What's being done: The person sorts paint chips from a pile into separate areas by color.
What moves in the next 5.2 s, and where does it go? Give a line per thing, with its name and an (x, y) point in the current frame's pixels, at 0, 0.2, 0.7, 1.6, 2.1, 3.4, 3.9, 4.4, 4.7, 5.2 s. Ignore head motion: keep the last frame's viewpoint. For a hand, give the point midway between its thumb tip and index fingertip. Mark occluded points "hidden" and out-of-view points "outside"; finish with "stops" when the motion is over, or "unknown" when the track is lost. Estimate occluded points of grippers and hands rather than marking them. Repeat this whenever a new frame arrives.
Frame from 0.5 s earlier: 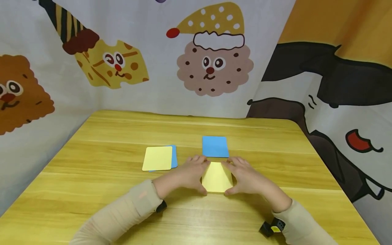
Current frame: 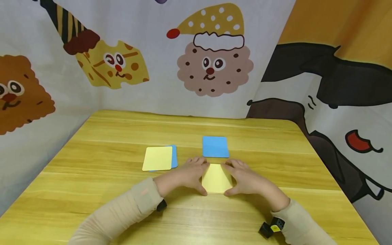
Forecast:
yellow paint chip: (157, 158) (157, 158) (157, 158) (157, 158) (154, 158) (159, 157) (174, 163) (192, 168) (203, 171) (216, 177)
left hand: (210, 179) (208, 176) (188, 164) (150, 153) (150, 157) (156, 159) (171, 163) (190, 168) (199, 171) (211, 178)
right hand: (224, 179) (222, 177) (203, 167) (169, 160) unknown

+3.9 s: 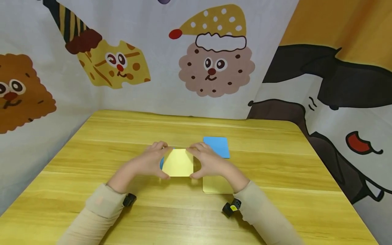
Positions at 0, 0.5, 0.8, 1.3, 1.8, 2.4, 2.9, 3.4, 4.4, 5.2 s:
yellow paint chip: (178, 163) (197, 168) (207, 171) (219, 178) stops
left hand: (172, 163) (191, 168) (201, 171) (212, 179) (212, 180) (209, 175) (195, 168) (170, 161) (153, 159) (155, 160)
right hand: (188, 163) (208, 170) (217, 173) (229, 180) (228, 180) (226, 179) (215, 169) (192, 168) (168, 160) (166, 159)

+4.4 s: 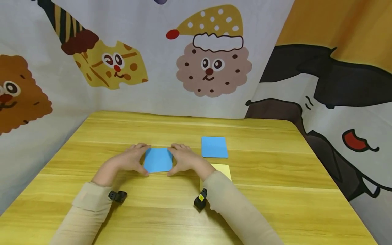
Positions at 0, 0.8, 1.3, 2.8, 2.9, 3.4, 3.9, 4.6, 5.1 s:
blue paint chip: (158, 160) (158, 161) (163, 158) (211, 147) (213, 146) stops
left hand: (151, 159) (153, 161) (158, 159) (205, 146) (206, 146) (209, 146) (210, 147) (200, 149) (185, 153)
right hand: (167, 160) (165, 159) (170, 157) (218, 148) (219, 148) (222, 148) (222, 149) (215, 150) (201, 155)

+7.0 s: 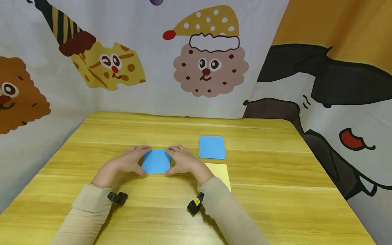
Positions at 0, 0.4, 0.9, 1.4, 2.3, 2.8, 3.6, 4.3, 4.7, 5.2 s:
blue paint chip: (156, 162) (155, 163) (156, 164) (156, 166) (161, 168) (160, 170) (161, 170) (180, 159) (193, 153) (196, 152)
left hand: (151, 162) (151, 162) (152, 163) (153, 165) (159, 167) (158, 169) (158, 170) (174, 159) (187, 153) (193, 151)
right hand: (164, 162) (163, 162) (163, 163) (163, 165) (167, 166) (166, 169) (166, 171) (188, 158) (201, 152) (203, 149)

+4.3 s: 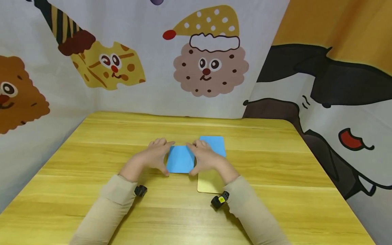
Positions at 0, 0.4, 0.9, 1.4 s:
blue paint chip: (180, 159) (194, 153) (197, 152) (202, 150)
left hand: (174, 159) (188, 153) (193, 151) (197, 150)
right hand: (188, 158) (201, 152) (203, 149) (209, 149)

